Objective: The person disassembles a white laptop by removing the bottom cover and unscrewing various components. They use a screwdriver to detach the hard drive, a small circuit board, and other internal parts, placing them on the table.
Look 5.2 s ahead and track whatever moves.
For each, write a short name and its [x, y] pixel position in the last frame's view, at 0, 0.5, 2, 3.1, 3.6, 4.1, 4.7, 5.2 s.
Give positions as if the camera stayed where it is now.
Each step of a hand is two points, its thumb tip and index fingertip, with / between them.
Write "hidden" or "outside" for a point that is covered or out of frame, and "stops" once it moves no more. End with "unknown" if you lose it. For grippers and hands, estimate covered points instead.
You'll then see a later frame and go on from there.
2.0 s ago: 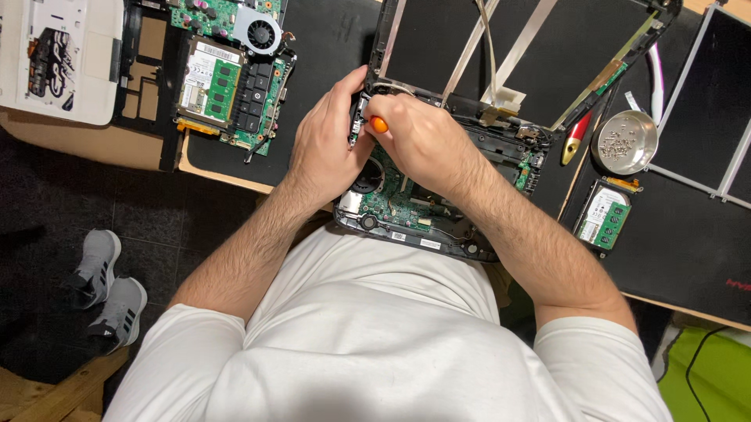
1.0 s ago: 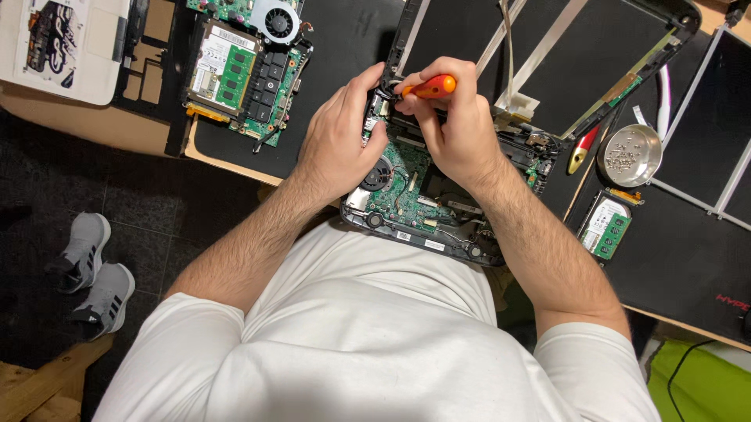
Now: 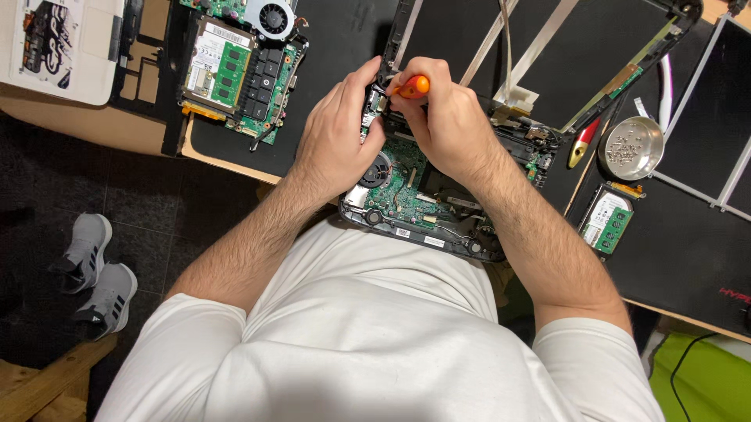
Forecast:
red and orange screwdriver: [411, 88] [424, 88] [415, 92] [439, 88] [440, 91] [597, 208] [572, 210] [562, 209]
left hand: [371, 120]/[377, 61] [374, 121]/[377, 62] [377, 116]/[376, 62] [364, 103]/[375, 94] [365, 100]/[371, 95] [352, 149]/[360, 134] [367, 162]/[405, 147] [396, 171]/[418, 171]
right hand: [402, 96]/[407, 78] [406, 96]/[420, 76] [400, 98]/[414, 79] [415, 94]/[436, 76] [414, 101]/[437, 79] [587, 199]/[607, 197] [567, 198]/[581, 199] [551, 199]/[572, 199]

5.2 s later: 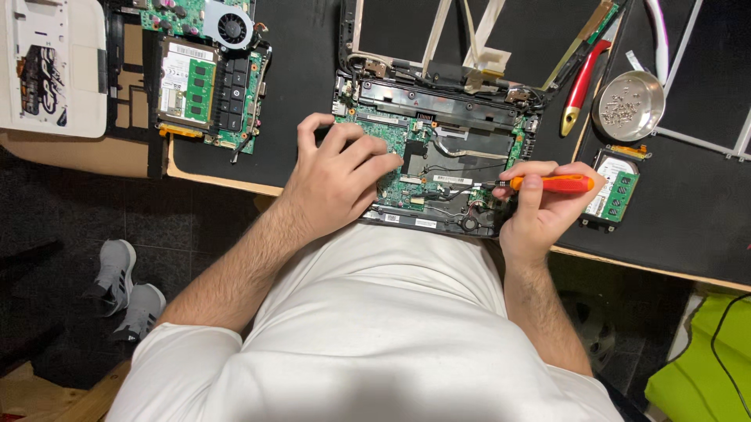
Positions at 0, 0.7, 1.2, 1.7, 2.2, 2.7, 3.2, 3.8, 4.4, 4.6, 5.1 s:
red and orange screwdriver: [549, 184] [537, 194] [455, 219] [436, 211] [432, 212] [432, 210] [446, 209] [489, 209] [536, 195] [534, 196] [526, 206]
left hand: [372, 167]/[394, 164] [366, 182]/[373, 183] [369, 182]/[370, 187] [372, 182]/[371, 187] [372, 183]/[370, 188] [374, 183]/[370, 187] [383, 169]/[387, 168] [334, 167]/[354, 162] [373, 193]/[386, 186] [377, 190]/[397, 173] [398, 163]/[402, 168]
right hand: [536, 175]/[560, 172] [515, 180]/[547, 182] [423, 214]/[445, 213] [413, 205]/[420, 209] [410, 207]/[419, 209] [409, 204]/[419, 208] [419, 205]/[434, 206] [463, 201]/[513, 184] [544, 184]/[566, 185] [534, 184]/[561, 186] [498, 198]/[543, 188]

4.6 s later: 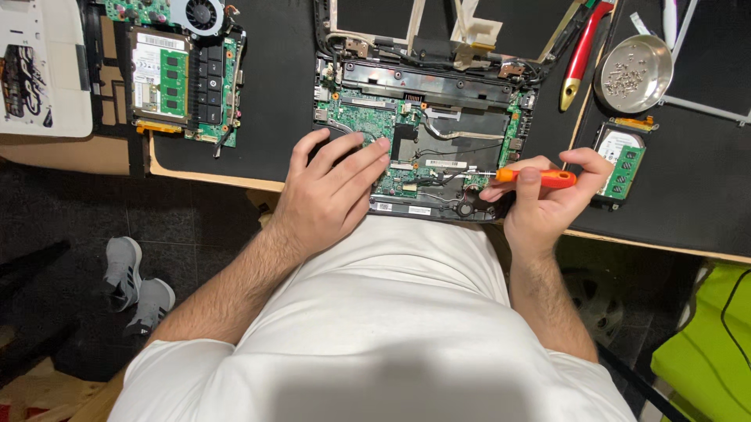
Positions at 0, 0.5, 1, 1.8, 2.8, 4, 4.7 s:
red and orange screwdriver: [534, 177] [525, 187] [485, 198] [470, 197] [468, 202] [443, 190] [432, 204]
left hand: [367, 178]/[387, 159] [387, 149]/[392, 154] [411, 197]/[399, 193] [414, 215]/[395, 192] stops
right hand: [533, 164]/[562, 164] [496, 180]/[544, 168] [459, 193]/[465, 187] [436, 191]/[448, 192] [435, 195]/[445, 199] [419, 189]/[430, 176] [411, 193]/[419, 193]

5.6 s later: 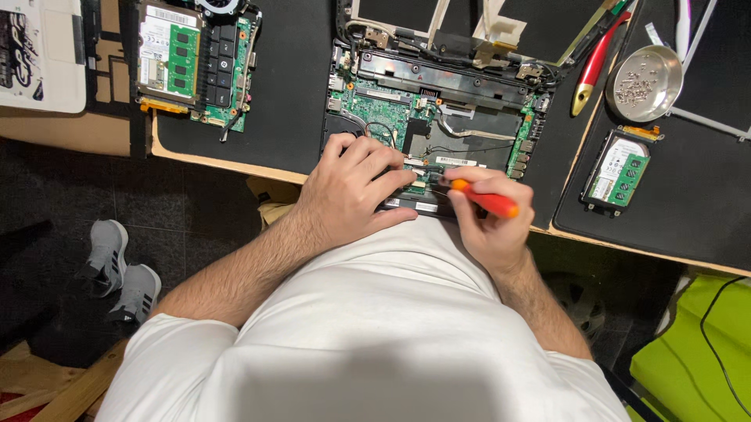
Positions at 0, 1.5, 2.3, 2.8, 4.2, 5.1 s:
red and orange screwdriver: [483, 198] [557, 201] [498, 175] [493, 174] [499, 163] [484, 127]
left hand: [422, 212]/[408, 179] [444, 124]/[436, 119] [440, 187]/[435, 176] [444, 195]/[439, 183] [444, 200]/[443, 178] [445, 206]/[441, 177]
right hand: [447, 187]/[474, 187] [531, 191]/[556, 190] [465, 170]/[495, 166] [462, 168]/[491, 165] [468, 161]/[502, 153] [460, 146]/[495, 91]

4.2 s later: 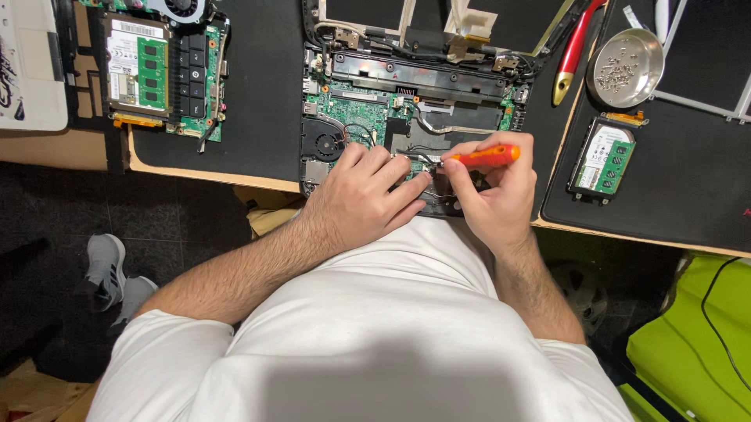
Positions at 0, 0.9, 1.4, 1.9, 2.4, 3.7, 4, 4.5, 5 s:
red and orange screwdriver: [481, 158] [464, 122] [471, 123] [474, 131] [545, 162] [522, 178] [515, 179] [504, 214] [464, 226]
left hand: [427, 199]/[425, 177] [429, 205]/[423, 176] [431, 209]/[427, 188] [428, 203]/[420, 186] [425, 196]/[415, 181] [463, 167]/[449, 169] [463, 167]/[448, 169] [460, 166]/[448, 169] [453, 167]/[441, 174]
right hand: [450, 158]/[483, 148] [442, 143]/[473, 85] [447, 144]/[485, 83] [446, 146]/[497, 91] [512, 165]/[587, 132] [491, 174]/[537, 149] [484, 174]/[525, 152] [464, 193]/[496, 200] [451, 200]/[444, 205]

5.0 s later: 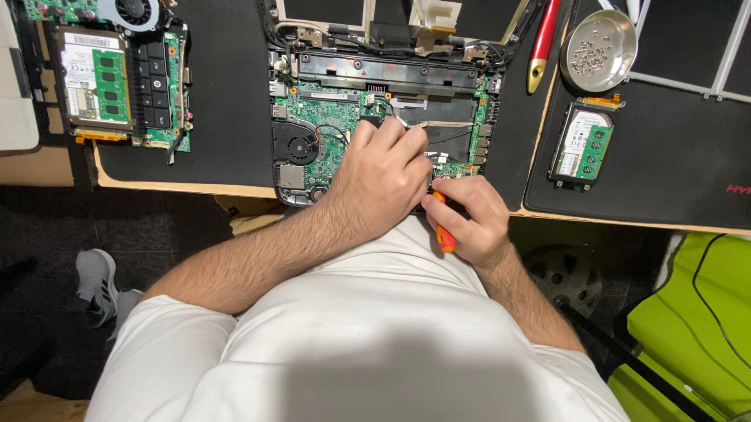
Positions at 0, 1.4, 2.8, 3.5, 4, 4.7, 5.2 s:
red and orange screwdriver: [442, 223] [480, 234] [523, 181] [522, 186] [515, 187] [526, 206] [491, 223]
left hand: [428, 163]/[416, 172] [425, 173]/[414, 177] [450, 174]/[440, 174] [451, 171]/[443, 172] [449, 171]/[442, 173] [452, 190]/[428, 194] [445, 177]/[430, 178]
right hand: [428, 197]/[421, 202] [454, 206]/[458, 207] [491, 182]/[546, 168] [486, 181]/[539, 181] [484, 180]/[532, 182] [496, 192]/[523, 196] [458, 199]/[483, 213]

